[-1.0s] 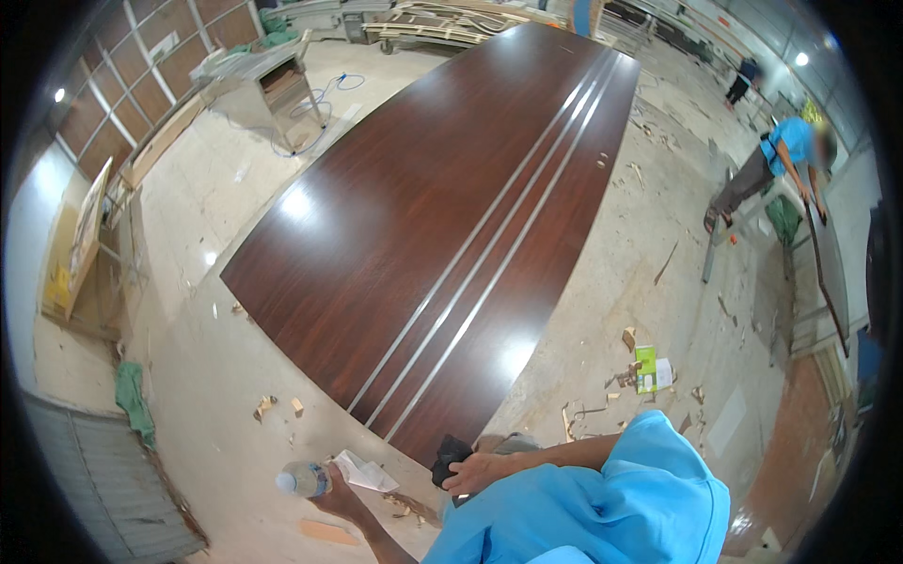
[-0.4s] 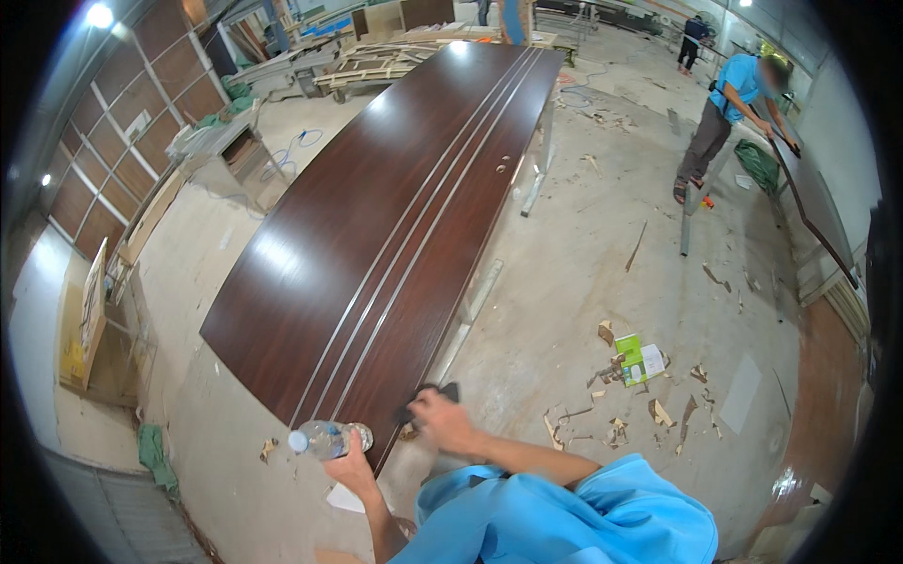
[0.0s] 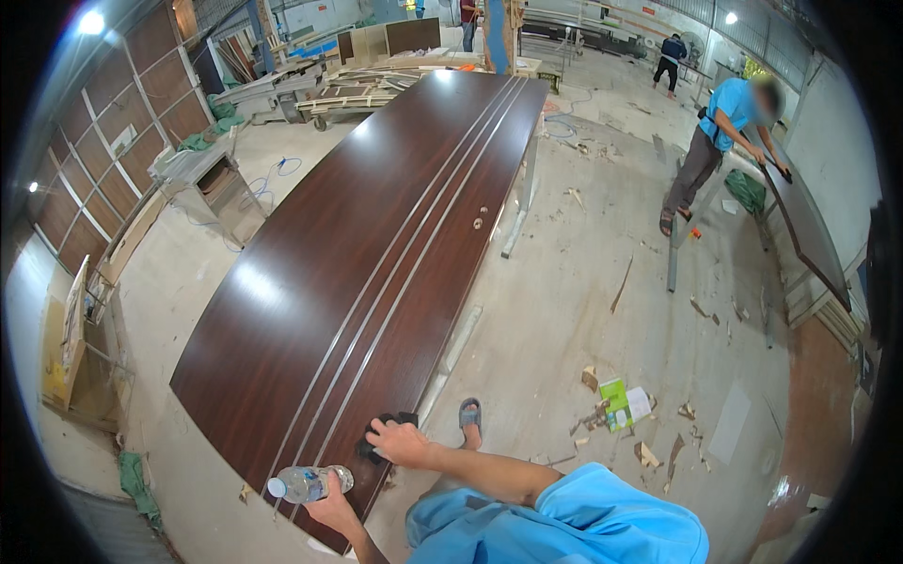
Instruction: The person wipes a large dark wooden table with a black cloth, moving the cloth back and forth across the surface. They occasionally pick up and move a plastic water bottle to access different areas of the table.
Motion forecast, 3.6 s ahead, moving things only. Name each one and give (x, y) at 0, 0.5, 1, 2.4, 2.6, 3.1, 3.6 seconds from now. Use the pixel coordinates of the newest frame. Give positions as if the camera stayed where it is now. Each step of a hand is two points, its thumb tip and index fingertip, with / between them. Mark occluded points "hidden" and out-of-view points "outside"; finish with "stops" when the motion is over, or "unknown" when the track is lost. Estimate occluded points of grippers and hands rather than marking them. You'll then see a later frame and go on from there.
black cloth: (385, 434) (462, 256) (476, 179) (452, 140) (466, 130) (474, 134) (502, 85)
plastic water bottle: (309, 484) (367, 258) (470, 132) (459, 113) (458, 110) (426, 106) (423, 115)
left hand: (329, 472)/(300, 477) (387, 272)/(356, 270) (466, 157)/(453, 147) (461, 123)/(448, 118) (461, 124)/(446, 115) (432, 117)/(418, 119) (427, 120)/(416, 126)
right hand: (382, 450)/(376, 437) (451, 268)/(453, 256) (473, 189)/(471, 178) (456, 141)/(450, 139) (468, 134)/(463, 129) (474, 135)/(469, 133) (498, 86)/(499, 82)

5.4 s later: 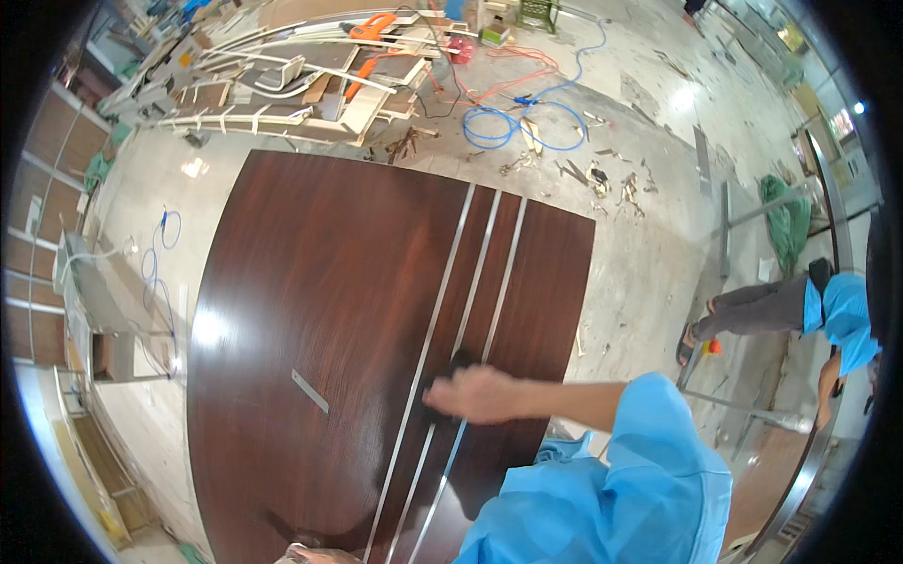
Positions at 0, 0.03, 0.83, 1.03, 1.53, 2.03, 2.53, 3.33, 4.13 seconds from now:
black cloth: (454, 384) (465, 354) (426, 469) (410, 477) (544, 306) (627, 253) (612, 301) (598, 261) (315, 479)
left hand: (294, 540)/(292, 552) (295, 540)/(292, 551) (422, 530)/(424, 502) (427, 525)/(425, 506) (520, 456)/(491, 442) (568, 315)/(551, 310) (557, 307)/(548, 328) (590, 320)/(567, 307) (416, 468)/(390, 473)
right hand: (447, 382)/(447, 373) (461, 354)/(461, 343) (446, 509)/(442, 496) (449, 523)/(449, 513) (562, 314)/(563, 301) (625, 251)/(628, 258) (615, 295)/(618, 302) (610, 258)/(600, 263) (518, 369)/(507, 372)

